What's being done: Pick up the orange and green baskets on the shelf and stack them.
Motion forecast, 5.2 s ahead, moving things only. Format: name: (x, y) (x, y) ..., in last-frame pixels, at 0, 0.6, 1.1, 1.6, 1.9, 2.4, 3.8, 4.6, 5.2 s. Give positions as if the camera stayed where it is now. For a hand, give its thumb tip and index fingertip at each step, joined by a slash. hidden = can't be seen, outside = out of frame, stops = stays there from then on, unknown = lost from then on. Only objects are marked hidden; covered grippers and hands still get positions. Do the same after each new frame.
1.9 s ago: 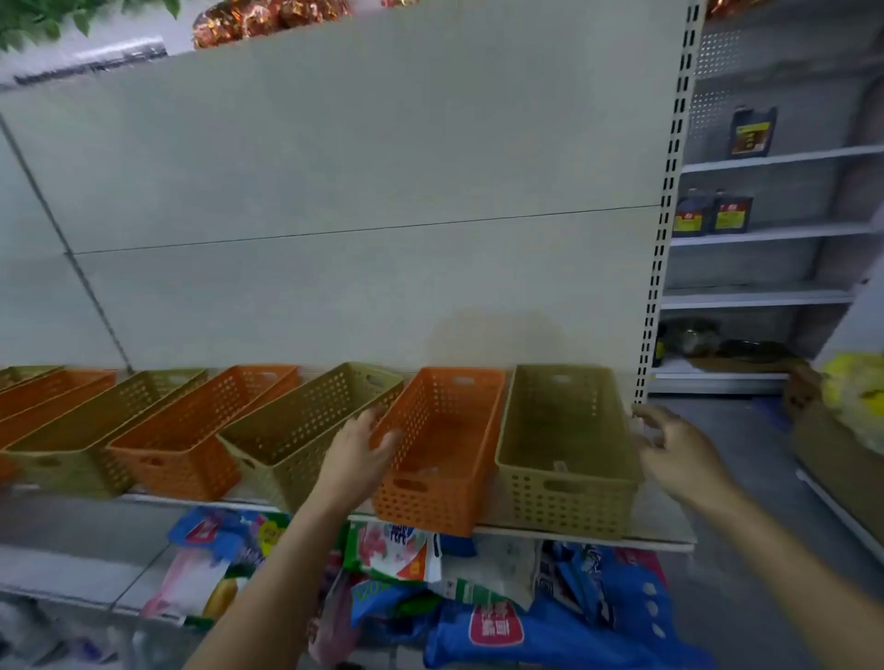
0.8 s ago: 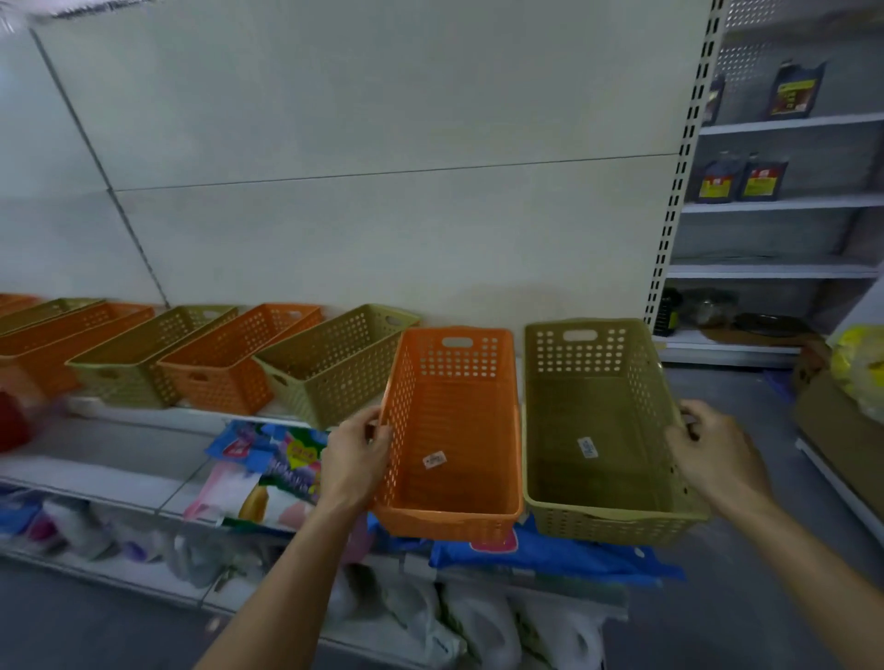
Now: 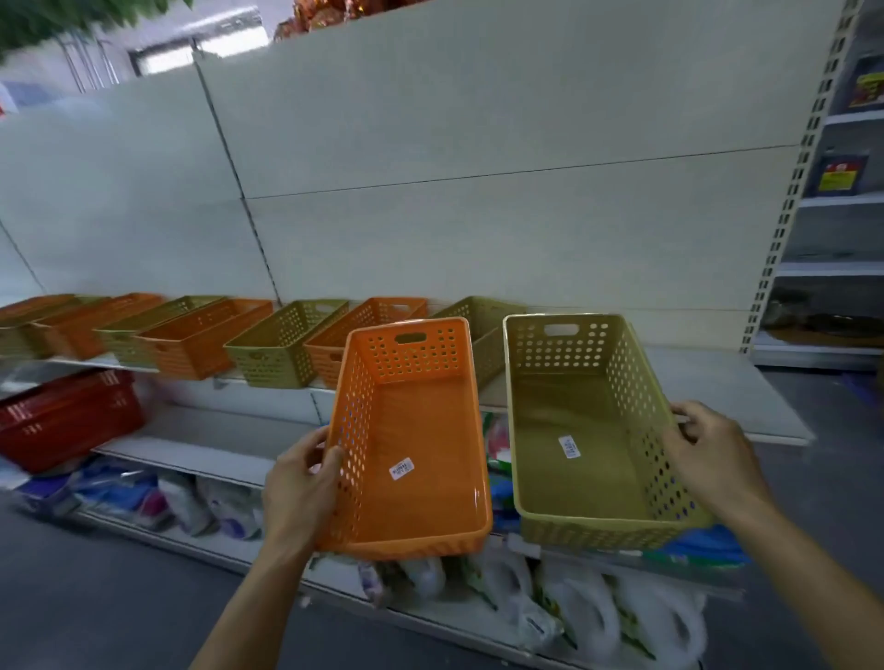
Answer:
green plastic basket: (594, 431) (481, 312) (488, 296) (527, 333) stops
orange plastic basket: (407, 439) (305, 323) (312, 277) (365, 283) (386, 299) (408, 311) (467, 349) stops
green plastic basket: (283, 341) (283, 341) (283, 341) (283, 341) (283, 341) (283, 341) (263, 330) (300, 358) (247, 345)
orange plastic basket: (204, 336) (204, 336) (204, 336) (204, 336) (204, 336) (204, 336) (224, 340) (264, 368) (247, 364)
left hand: (333, 439)/(338, 421) (233, 309)/(236, 298) (253, 265)/(252, 259) (292, 263)/(297, 258) (298, 269)/(306, 270) (314, 285)/(322, 283) (182, 336)/(175, 351) (177, 327)/(187, 325) (137, 335)/(149, 324)
right hand: (649, 420)/(644, 409) (494, 302)/(498, 296) (477, 302)/(485, 296) (503, 314)/(514, 308) (462, 289)/(480, 272) (342, 336)/(342, 332) (217, 341)/(224, 354) (301, 345)/(313, 338) (251, 345)/(265, 328)

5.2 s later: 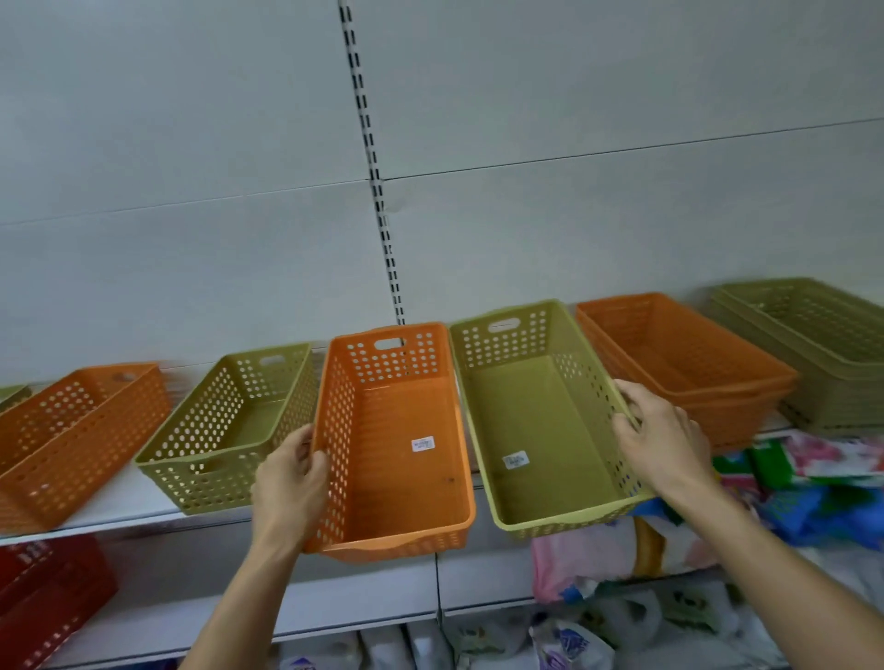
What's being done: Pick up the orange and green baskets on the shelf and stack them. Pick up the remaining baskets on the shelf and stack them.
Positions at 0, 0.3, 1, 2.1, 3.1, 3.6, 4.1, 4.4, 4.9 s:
green plastic basket: (543, 417) (661, 451) outside (882, 264) outside stops
orange plastic basket: (394, 442) (448, 456) (715, 350) (670, 344) (658, 328) stops
green plastic basket: (232, 428) (232, 428) (232, 428) (232, 428) (232, 428) (232, 428) (232, 428) (232, 428) (247, 446)
orange plastic basket: (69, 442) (69, 442) (69, 442) (69, 442) (69, 442) (69, 442) (69, 442) (69, 442) (14, 457)
left hand: (323, 452)/(323, 425) (392, 490)/(387, 449) (759, 363)/(736, 340) (719, 341)/(697, 335) (877, 571)/(799, 534) outside/(360, 659) (144, 535)/(144, 512) (68, 470)/(55, 449) (40, 478)/(57, 467)
right hand: (626, 417)/(616, 383) (773, 442)/(753, 397) outside outside outside/(850, 504) (453, 658)/(422, 623) (279, 475)/(268, 460) (264, 408)/(274, 383) (227, 445)/(245, 413)

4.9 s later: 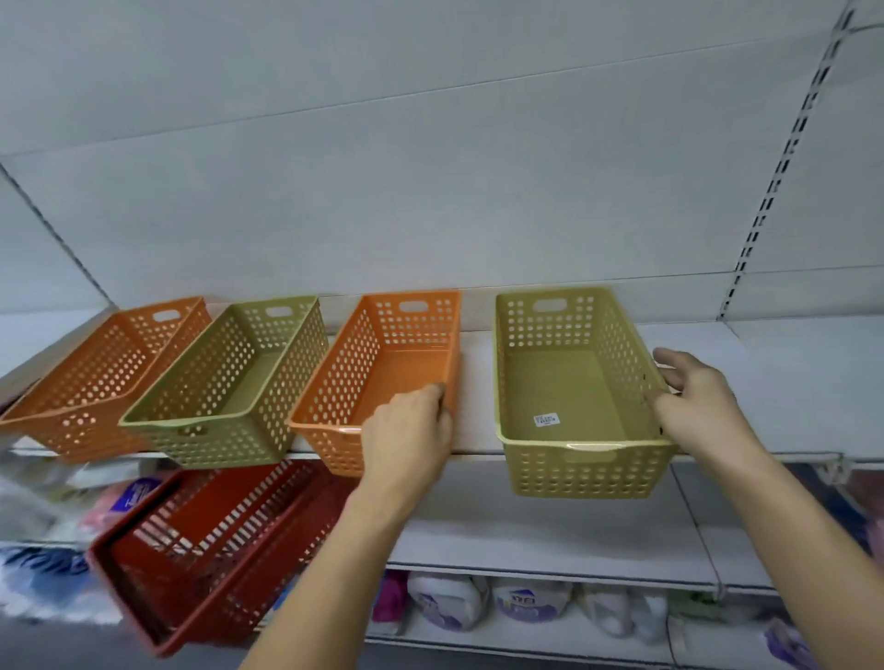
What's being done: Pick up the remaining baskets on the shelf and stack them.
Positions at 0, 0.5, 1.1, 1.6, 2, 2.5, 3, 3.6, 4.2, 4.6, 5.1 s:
green plastic basket: (577, 390) (569, 403) (701, 422) outside hidden outside outside outside outside stops
orange plastic basket: (384, 376) (402, 389) (505, 390) outside outside outside outside outside outside stops
left hand: (442, 406)/(440, 394) (332, 388)/(329, 370) (422, 427)/(428, 387) (861, 540)/(853, 467) outside outside outside outside outside outside outside
right hand: (649, 395)/(645, 355) (640, 419)/(618, 376) (841, 495)/(838, 437) outside unknown

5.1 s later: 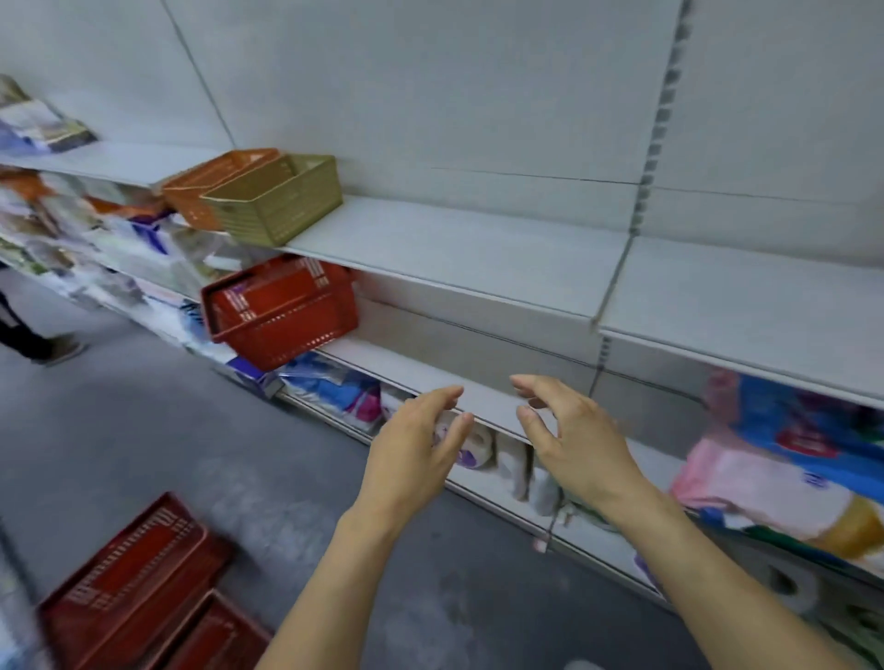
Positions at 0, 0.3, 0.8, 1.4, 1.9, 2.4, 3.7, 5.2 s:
green plastic basket: (274, 198) (274, 198) (274, 198) (276, 200) (297, 209) (298, 203) (821, 445) hidden
orange plastic basket: (210, 182) (210, 182) (210, 182) (211, 178) (246, 204) (258, 194) (603, 275) outside
left hand: (460, 412)/(455, 384) (349, 349)/(348, 329) (226, 239)/(228, 228) (206, 173)/(207, 191) (196, 180)/(196, 178) (196, 180)/(205, 174) (509, 235)/(532, 217) outside
right hand: (512, 404)/(500, 375) (391, 338)/(383, 321) (281, 227)/(276, 220) (279, 186)/(291, 184) (296, 194)/(307, 187) (291, 195)/(300, 180) (872, 585)/outside unknown

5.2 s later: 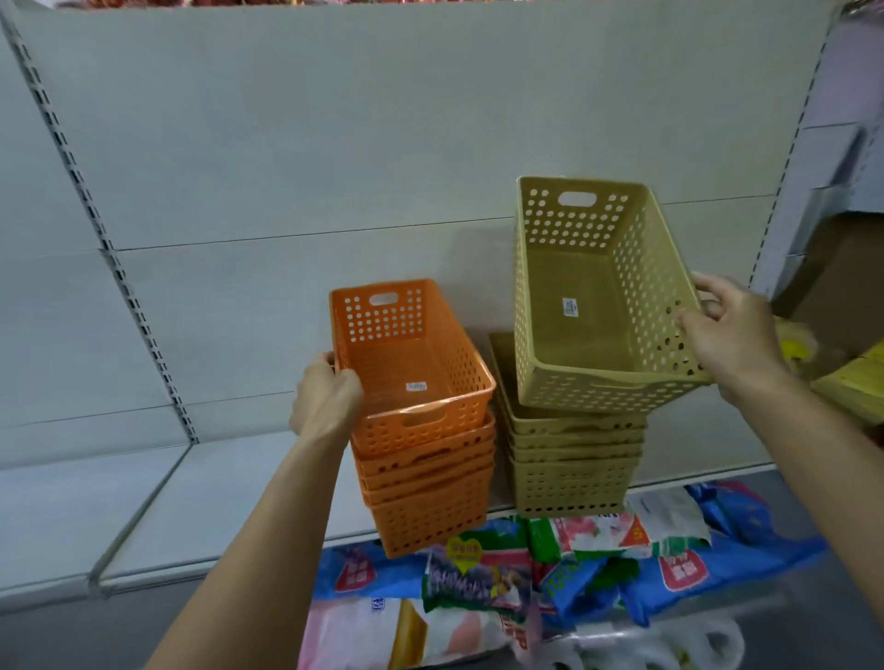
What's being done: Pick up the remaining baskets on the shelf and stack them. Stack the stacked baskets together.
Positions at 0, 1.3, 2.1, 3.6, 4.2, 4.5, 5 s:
green plastic basket: (575, 453) (583, 427) (571, 423) (571, 423) (571, 423) (540, 419) (664, 420)
orange plastic basket: (428, 483) (427, 481) (398, 468) (523, 270) (549, 348) (550, 345) (679, 338)
green plastic basket: (572, 486) (583, 464) (567, 458) (567, 458) (567, 458) (536, 445) (660, 451)
orange plastic basket: (431, 518) (433, 521) (393, 500) (509, 309) (544, 362) (545, 359) (674, 354)
green plastic basket: (575, 439) (585, 410) (571, 407) (571, 407) (571, 407) (542, 405) (666, 404)
orange plastic basket: (427, 467) (424, 465) (401, 453) (530, 251) (555, 336) (555, 333) (683, 325)
green plastic basket: (569, 419) (586, 393) (570, 393) (570, 393) (570, 393) (544, 392) (668, 390)
orange plastic basket: (425, 448) (422, 447) (404, 437) (538, 232) (561, 324) (561, 321) (688, 313)
green plastic basket: (608, 297) (588, 367) (553, 368) (553, 368) (553, 368) (536, 372) (669, 371)
orange plastic basket: (407, 362) (411, 395) (417, 403) (574, 192) (585, 297) (586, 295) (701, 286)
left hand: (349, 365)/(353, 362) (343, 401)/(348, 406) (345, 415)/(312, 394) (462, 221)/(454, 198) (510, 310)/(499, 299) (580, 378)/(537, 345) (714, 362)/(657, 326)
right hand: (676, 312)/(677, 276) (614, 412)/(595, 406) (461, 493)/(503, 440) (543, 291)/(614, 249) (592, 342)/(658, 314) (594, 332)/(618, 314) (756, 333)/(796, 285)

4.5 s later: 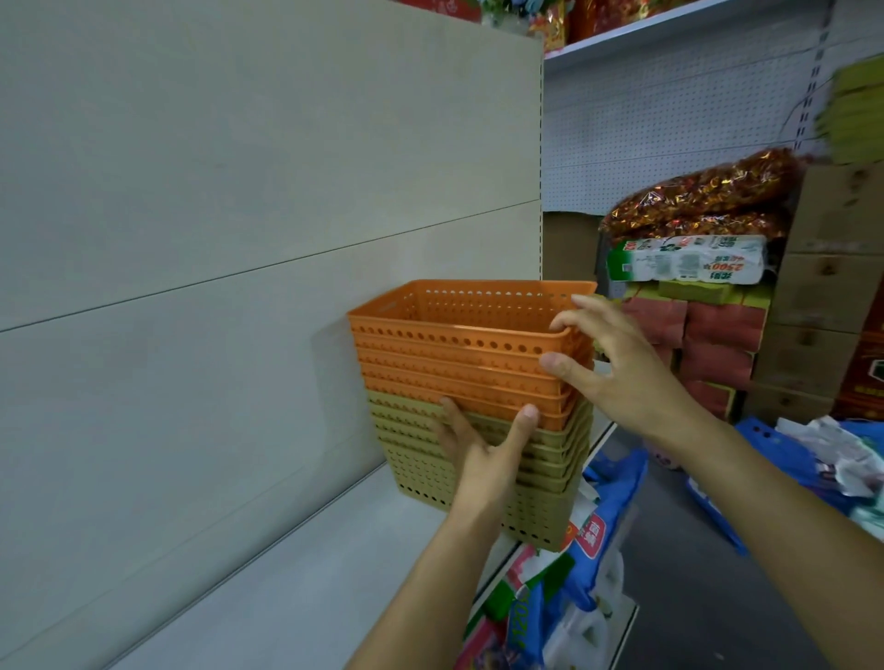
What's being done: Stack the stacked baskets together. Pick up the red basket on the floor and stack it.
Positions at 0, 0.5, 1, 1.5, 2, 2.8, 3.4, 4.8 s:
green plastic basket: (463, 467) (566, 413) (603, 357) (628, 352) (628, 352) hidden hidden hidden
orange plastic basket: (470, 383) (567, 333) (600, 295) (600, 293) (600, 293) hidden hidden hidden
green plastic basket: (463, 497) (568, 442) (603, 384) (626, 379) (626, 379) hidden hidden hidden
orange plastic basket: (470, 401) (569, 349) (603, 308) (605, 307) (605, 307) hidden hidden hidden
green plastic basket: (463, 452) (564, 398) (602, 346) (623, 341) (623, 341) hidden hidden hidden
orange plastic basket: (470, 367) (564, 320) (596, 285) (595, 283) (595, 283) hidden hidden hidden
green plastic basket: (463, 437) (562, 384) (599, 335) (617, 331) (617, 331) hidden hidden hidden
orange plastic basket: (470, 351) (561, 308) (591, 275) (589, 272) (589, 272) hidden hidden hidden
green plastic basket: (466, 420) (568, 367) (603, 322) (610, 321) (610, 321) hidden hidden hidden
orange plastic basket: (472, 315) (551, 281) (574, 257) (569, 254) (569, 254) hidden hidden hidden
left hand: (538, 411)/(447, 387) (619, 346)/(538, 327) (620, 290)/(560, 299) (636, 314)/(591, 314) (657, 579)/(587, 555) unknown
right hand: (544, 354)/(547, 327) (637, 310)/(642, 263) (647, 303)/(656, 258) (655, 323)/(650, 282) (684, 531)/(640, 498) unknown

